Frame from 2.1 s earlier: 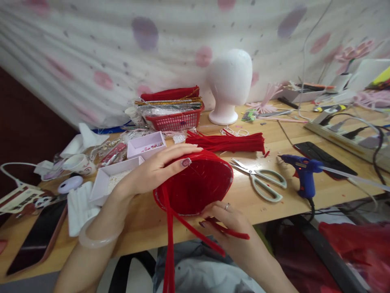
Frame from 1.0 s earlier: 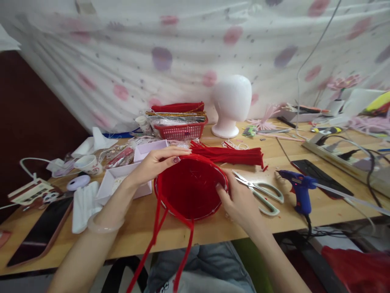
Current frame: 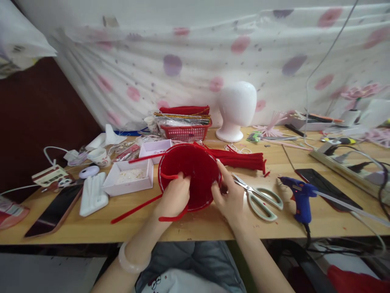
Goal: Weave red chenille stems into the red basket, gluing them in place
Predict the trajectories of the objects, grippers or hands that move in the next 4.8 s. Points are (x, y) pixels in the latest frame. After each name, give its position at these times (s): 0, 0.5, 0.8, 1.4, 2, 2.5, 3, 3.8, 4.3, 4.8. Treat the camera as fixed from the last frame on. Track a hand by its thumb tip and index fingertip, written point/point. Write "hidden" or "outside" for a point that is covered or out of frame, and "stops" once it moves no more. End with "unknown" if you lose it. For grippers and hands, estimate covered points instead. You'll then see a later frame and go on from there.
left hand: (186, 184)/(192, 181) (183, 185)/(193, 176) (183, 185)/(192, 176) (182, 184)/(192, 176) (182, 186)/(194, 177) (180, 184)/(189, 179) (180, 185)/(191, 180) (180, 186)/(191, 183) (181, 187)/(190, 187) (181, 189)/(193, 189)

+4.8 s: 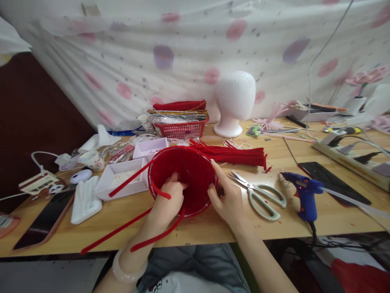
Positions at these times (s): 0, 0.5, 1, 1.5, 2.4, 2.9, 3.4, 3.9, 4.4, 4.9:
red chenille basket: (183, 181) (182, 181) (181, 181) (180, 183) (189, 181) stops
left hand: (177, 190)/(190, 189) (175, 190)/(189, 188) (174, 193)/(189, 189) (173, 193)/(188, 191) (181, 193)/(195, 181) (183, 189)/(196, 180) (182, 189)/(195, 179) (182, 189)/(198, 183) (181, 189)/(195, 188) (183, 193)/(197, 196)
right hand: (212, 186)/(211, 161) (211, 186)/(210, 162) (210, 187)/(210, 162) (212, 187)/(209, 164) (220, 186)/(218, 166) (220, 187)/(214, 167) (219, 188)/(214, 167) (218, 188)/(217, 161) stops

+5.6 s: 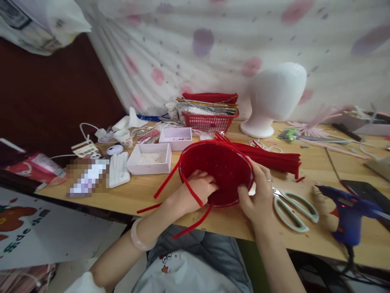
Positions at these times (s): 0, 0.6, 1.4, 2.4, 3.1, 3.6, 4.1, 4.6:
left hand: (208, 187)/(218, 191) (199, 198)/(215, 190) (212, 206)/(214, 201) (211, 213)/(217, 199) (199, 198)/(215, 186) (215, 179)/(210, 171) (210, 182)/(210, 174) (205, 181)/(212, 176)

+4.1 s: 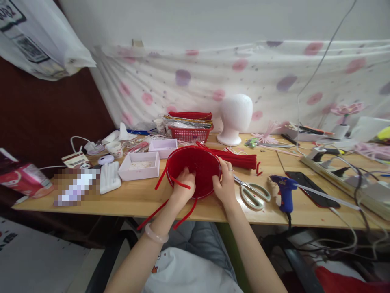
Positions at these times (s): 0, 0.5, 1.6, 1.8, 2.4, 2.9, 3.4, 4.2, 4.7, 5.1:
left hand: (193, 181)/(193, 176) (189, 180)/(195, 177) (188, 176)/(193, 168) (188, 177)/(194, 168) (188, 177)/(193, 170) (188, 179)/(194, 174) (189, 180)/(194, 176) (190, 180)/(195, 177) (188, 179)/(193, 168) (188, 180)/(194, 170)

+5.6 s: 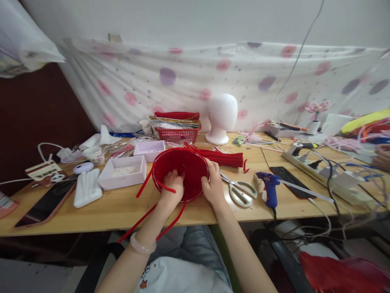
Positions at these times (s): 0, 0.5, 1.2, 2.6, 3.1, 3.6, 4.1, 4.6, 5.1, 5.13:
left hand: (178, 183)/(183, 176) (178, 182)/(183, 177) (179, 183)/(184, 181) (176, 184)/(184, 181) (177, 180)/(181, 179) (182, 173)/(183, 176) (178, 181)/(182, 176) (175, 186)/(187, 184) stops

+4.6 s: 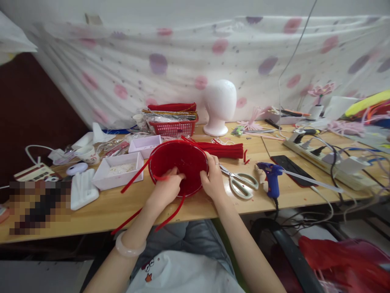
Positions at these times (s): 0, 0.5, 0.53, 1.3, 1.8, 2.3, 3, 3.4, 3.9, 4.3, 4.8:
red chenille basket: (179, 168) (178, 168) (178, 168) (179, 168) (179, 168) (179, 168) (178, 169) (178, 170) (180, 168) (179, 166) (170, 166)
left hand: (174, 182)/(186, 179) (174, 182)/(185, 180) (174, 182)/(185, 180) (183, 179)/(182, 181) (171, 193)/(185, 184) (177, 197)/(181, 183) (184, 198)/(184, 175) (183, 198)/(185, 177) (179, 195)/(188, 178) (172, 201)/(179, 189) (157, 210)/(159, 215)

